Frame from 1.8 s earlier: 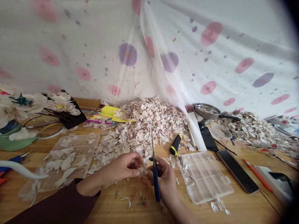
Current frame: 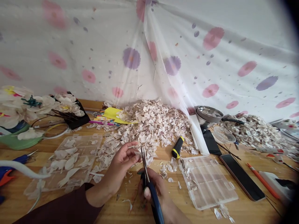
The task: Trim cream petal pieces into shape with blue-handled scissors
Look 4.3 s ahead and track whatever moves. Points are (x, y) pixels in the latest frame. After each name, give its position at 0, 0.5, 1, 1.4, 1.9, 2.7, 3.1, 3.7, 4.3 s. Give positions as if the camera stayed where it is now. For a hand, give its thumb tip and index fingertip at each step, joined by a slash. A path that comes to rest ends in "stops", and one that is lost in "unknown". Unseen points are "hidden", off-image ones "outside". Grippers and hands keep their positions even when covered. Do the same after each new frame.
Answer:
blue-handled scissors: (148, 184) (147, 184) (146, 184) (146, 184) (146, 184) (160, 172) (163, 171) (157, 173) (169, 167)
small cream petal piece: (139, 154) (138, 154) (137, 154) (137, 153) (135, 153) (146, 168) (147, 170) hidden hidden
left hand: (141, 153)/(138, 144) (141, 154)/(137, 144) (140, 154)/(136, 145) (139, 153)/(136, 142) (137, 153)/(135, 137) (148, 169)/(147, 154) (147, 167)/(148, 156) unknown
right hand: (146, 191)/(138, 174) (140, 191)/(136, 178) (143, 188)/(136, 173) (143, 189)/(138, 173) (142, 190)/(135, 182) (147, 171)/(155, 161) (151, 167)/(157, 161) (144, 172)/(149, 167) (158, 163)/(162, 163)

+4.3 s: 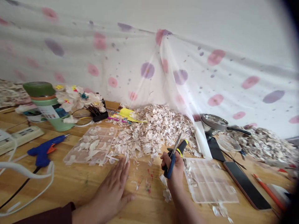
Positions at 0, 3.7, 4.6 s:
blue-handled scissors: (172, 157) hidden (160, 170)
thin cream petal piece: hidden (152, 141) (147, 166)
left hand: (131, 190)/(129, 164) (156, 144)/(151, 138) (146, 160)/(145, 158)

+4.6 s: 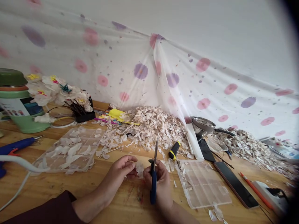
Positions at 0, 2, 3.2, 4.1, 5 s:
blue-handled scissors: (154, 173) (142, 175) (151, 171) (153, 164) (154, 162)
left hand: (139, 162)/(137, 161) (153, 116)/(149, 114) (139, 170)/(138, 168) (137, 173)/(135, 173) unknown
right hand: (143, 170)/(149, 162) (135, 181)/(137, 174) (142, 170)/(147, 159) (160, 169)/(158, 163) (221, 144)/(225, 142)

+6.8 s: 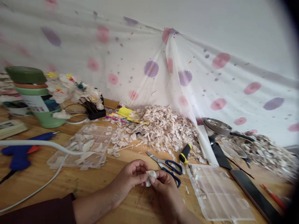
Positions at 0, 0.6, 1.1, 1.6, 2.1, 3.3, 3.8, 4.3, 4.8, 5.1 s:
left hand: (152, 176)/(148, 170) (151, 174)/(148, 171) (152, 173)/(149, 169) (152, 176)/(148, 169) (152, 175)/(148, 169) (151, 175)/(148, 168) (151, 174)/(147, 167) (151, 176)/(148, 168) (151, 173)/(147, 166) (153, 182)/(151, 173)
right hand: (151, 178)/(150, 182) (151, 178)/(150, 180) (152, 178)/(154, 184) (147, 186)/(151, 185) (154, 176)/(154, 181) (153, 177)/(153, 177) (153, 178)/(155, 178) (151, 179)/(153, 179) (154, 176)/(153, 182) (151, 180)/(153, 183)

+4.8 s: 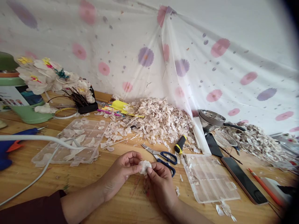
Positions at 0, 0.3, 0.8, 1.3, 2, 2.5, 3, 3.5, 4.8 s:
blue-handled scissors: (160, 157) (160, 157) (160, 157) (158, 156) (169, 153) (169, 161) (149, 176) (146, 179) (146, 179)
broad cream petal piece: (145, 167) (145, 173) (146, 174) (139, 163) (138, 157) (133, 151) stops
left hand: (145, 166)/(142, 159) (147, 174)/(145, 165) (147, 177)/(147, 165) (139, 162)/(139, 151) (139, 157)/(138, 142) (135, 152)/(133, 138) (133, 150)/(130, 138) (133, 154)/(132, 140) (134, 153)/(132, 141)
right hand: (149, 167)/(147, 173) (145, 172)/(147, 174) (150, 166)/(147, 175) (163, 162)/(161, 154) (174, 160)/(170, 151) (161, 160)/(162, 148) (144, 184)/(146, 159) (140, 190)/(138, 162) (141, 187)/(141, 186)

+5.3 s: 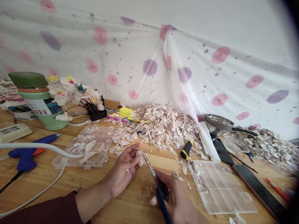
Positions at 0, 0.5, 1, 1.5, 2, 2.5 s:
right hand: (150, 199)/(154, 194) (147, 198)/(150, 192) (147, 194)/(149, 189) (150, 193)/(148, 189) (154, 192)/(154, 188) (152, 200)/(147, 185)

